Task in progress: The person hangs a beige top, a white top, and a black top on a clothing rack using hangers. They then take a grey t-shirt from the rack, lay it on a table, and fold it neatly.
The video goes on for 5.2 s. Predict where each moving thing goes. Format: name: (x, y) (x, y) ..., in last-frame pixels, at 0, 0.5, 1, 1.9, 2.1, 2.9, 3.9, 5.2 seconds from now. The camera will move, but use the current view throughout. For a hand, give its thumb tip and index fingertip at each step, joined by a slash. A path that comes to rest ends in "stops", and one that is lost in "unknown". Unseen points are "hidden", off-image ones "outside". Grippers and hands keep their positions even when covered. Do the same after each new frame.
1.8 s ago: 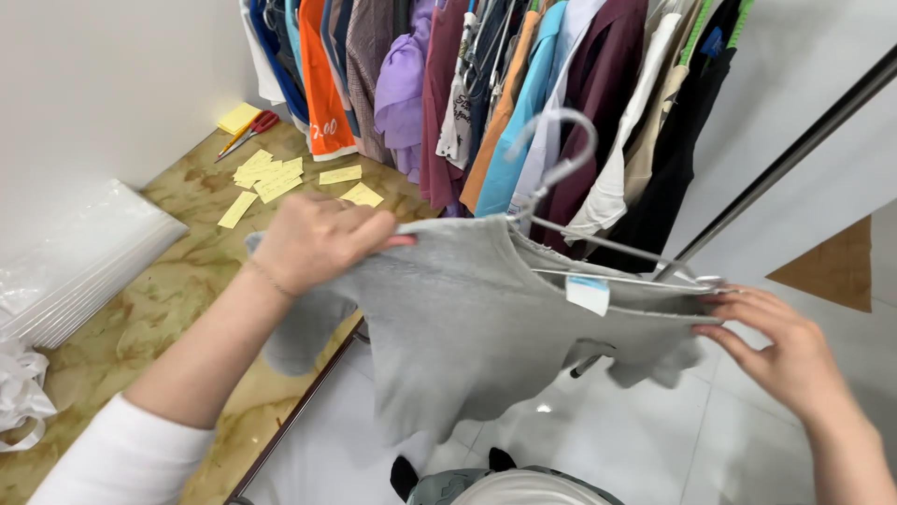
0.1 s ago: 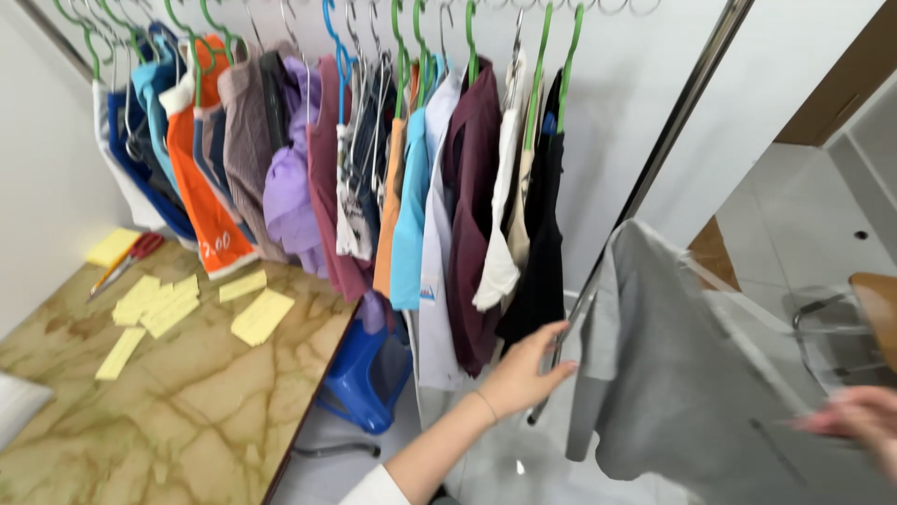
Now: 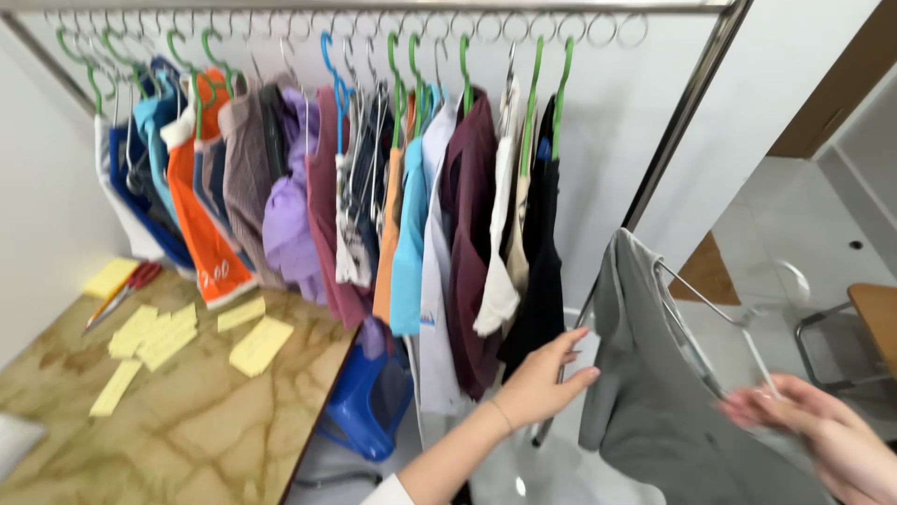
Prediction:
grey Champion t-shirt: (673, 407) (626, 253) (596, 227) (593, 267) stops
silver metal hanger: (722, 330) (634, 119) (615, 122) hidden hidden hidden hidden hidden
left hand: (594, 373)/(587, 328) (621, 252)/(614, 220) (618, 260)/(605, 232) (408, 434)/(402, 409) outside/(299, 497) outside outside outside
right hand: (764, 396)/(768, 397) (639, 181)/(643, 174) (605, 191)/(612, 173) (515, 437)/(504, 425) (458, 453)/(445, 444) outside (103, 463)/(99, 471) (138, 445)/(138, 447)

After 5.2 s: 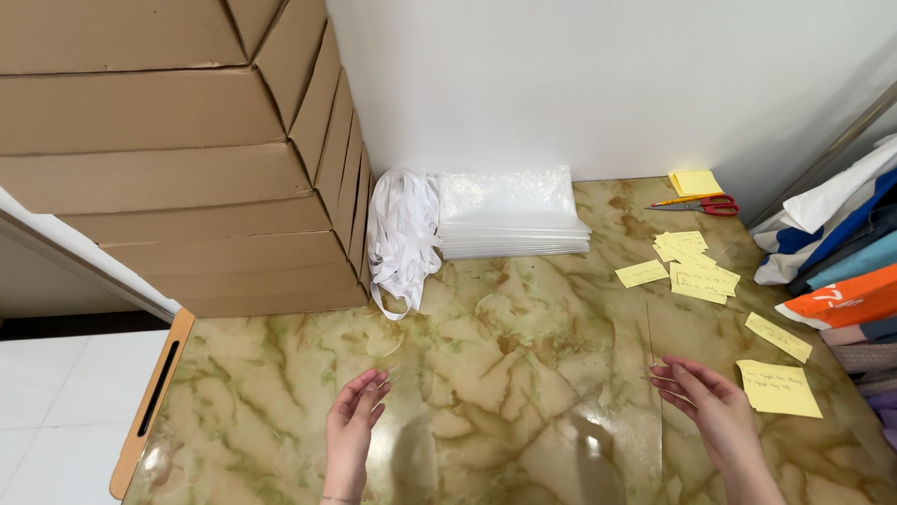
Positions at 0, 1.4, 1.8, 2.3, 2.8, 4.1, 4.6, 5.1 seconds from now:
left hand: (373, 385)/(377, 373) (732, 395)/(740, 391) outside outside outside unknown
right hand: (677, 369)/(664, 363) outside outside unknown

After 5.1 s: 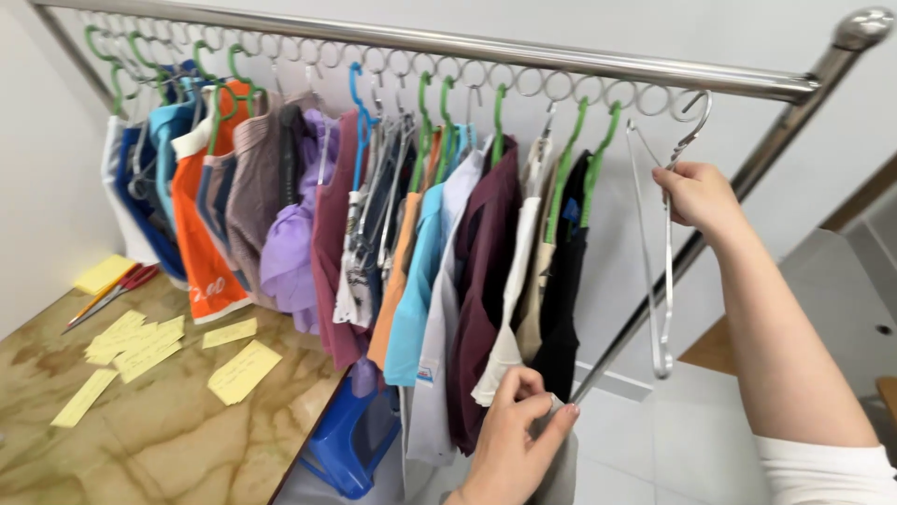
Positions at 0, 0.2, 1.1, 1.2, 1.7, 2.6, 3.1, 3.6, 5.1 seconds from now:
grey Champion t-shirt: (558, 466) (535, 472) outside outside outside outside outside outside outside
left hand: (574, 408)/(549, 430) (541, 417)/(518, 445) outside outside outside outside unknown
right hand: (657, 173)/(663, 192) (642, 180)/(646, 194) outside outside outside outside (346, 485)/(337, 473) unknown

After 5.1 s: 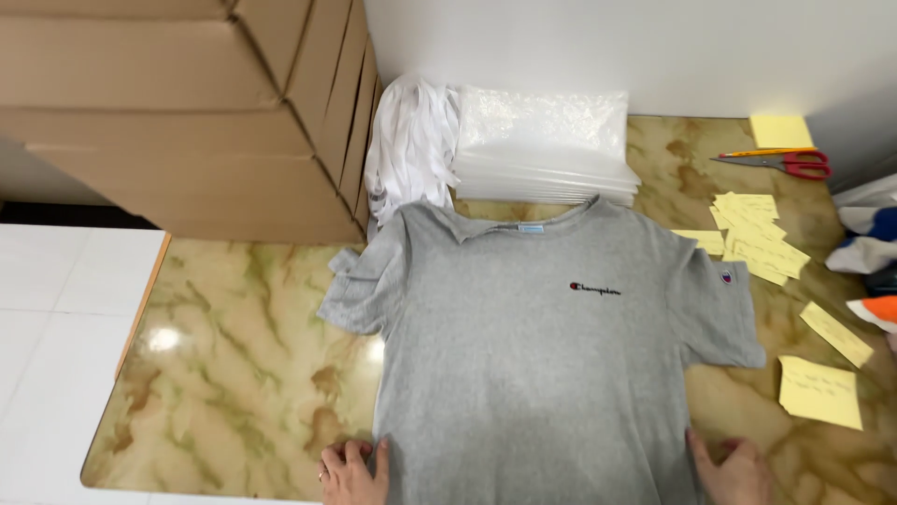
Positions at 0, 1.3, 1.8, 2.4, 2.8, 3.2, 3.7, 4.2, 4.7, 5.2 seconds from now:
grey Champion t-shirt: (535, 372) (542, 383) (546, 386) (543, 359) (547, 345) (541, 356) (540, 373) (560, 380) (552, 376) (547, 373)
left hand: (385, 435)/(366, 446) (353, 480)/(343, 481) (376, 451)/(365, 457) (502, 304)/(488, 270) (474, 243)/(469, 219) (347, 303)/(313, 305) (339, 314)/(339, 314) (509, 356)/(502, 316) (429, 325)/(435, 315) (405, 299)/(387, 295)
right hand: (693, 428)/(725, 440) (753, 494)/outside (736, 447)/(738, 447) (576, 293)/(586, 261) (588, 264)/(593, 235) (589, 262)/(594, 234) (631, 283)/(634, 261) (749, 372)/(783, 382) (772, 342)/(795, 347) (601, 359)/(602, 331)

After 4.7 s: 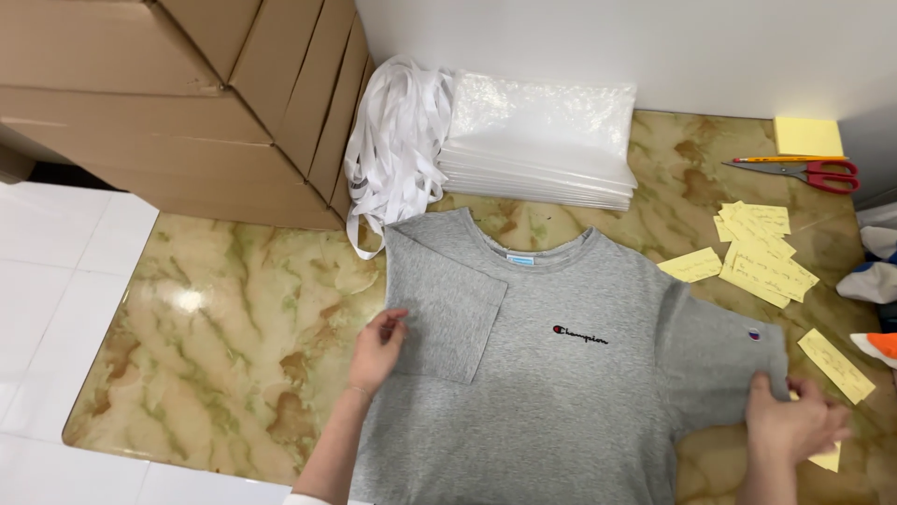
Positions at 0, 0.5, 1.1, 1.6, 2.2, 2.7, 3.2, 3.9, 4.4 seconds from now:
grey Champion t-shirt: (521, 386) (514, 383) (510, 371) (507, 396) (508, 396) (503, 407) (502, 412) (505, 425) (497, 434)
left hand: (400, 324)/(408, 314) (382, 294)/(365, 289) (401, 241)/(388, 239) (346, 324)/(355, 291) (364, 267)/(402, 232) (417, 257)/(412, 238) (384, 328)/(375, 315) (397, 346)/(395, 324) (358, 377)/(366, 364)
right hand: (761, 371)/(786, 379) (568, 376)/(575, 346) (656, 277)/(667, 273) (686, 385)/(678, 362) (636, 339)/(637, 314) (640, 343)/(641, 322) (673, 367)/(665, 357) (641, 388)/(647, 363) (647, 424)/(647, 403)

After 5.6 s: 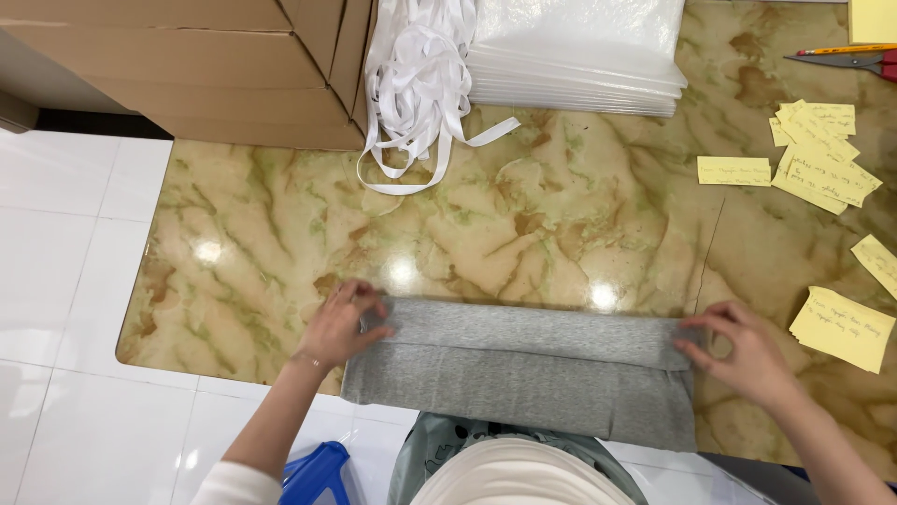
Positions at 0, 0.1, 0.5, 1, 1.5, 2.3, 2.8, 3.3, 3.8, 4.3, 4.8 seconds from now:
grey Champion t-shirt: (526, 368) (525, 367) (524, 360) (526, 363) (524, 366) (529, 377) (528, 344) (532, 356) (537, 334) (532, 364) (535, 366)
left hand: (391, 338)/(382, 319) (404, 338)/(392, 297) (387, 302)/(390, 278) (356, 338)/(381, 319) (396, 328)/(386, 295) (383, 344)/(374, 320) (382, 320)/(368, 293) (388, 342)/(380, 332) (410, 333)/(396, 306) (428, 390)/(416, 378) (476, 374)/(463, 330)
right hand: (677, 353)/(676, 330) (672, 348)/(672, 308) (664, 329)/(673, 296) (685, 366)/(681, 344) (651, 343)/(666, 311) (674, 365)/(679, 328) (681, 313)/(680, 285) (680, 351)/(686, 322) (670, 324)/(673, 299) (664, 399)/(668, 372) (627, 361)/(619, 338)

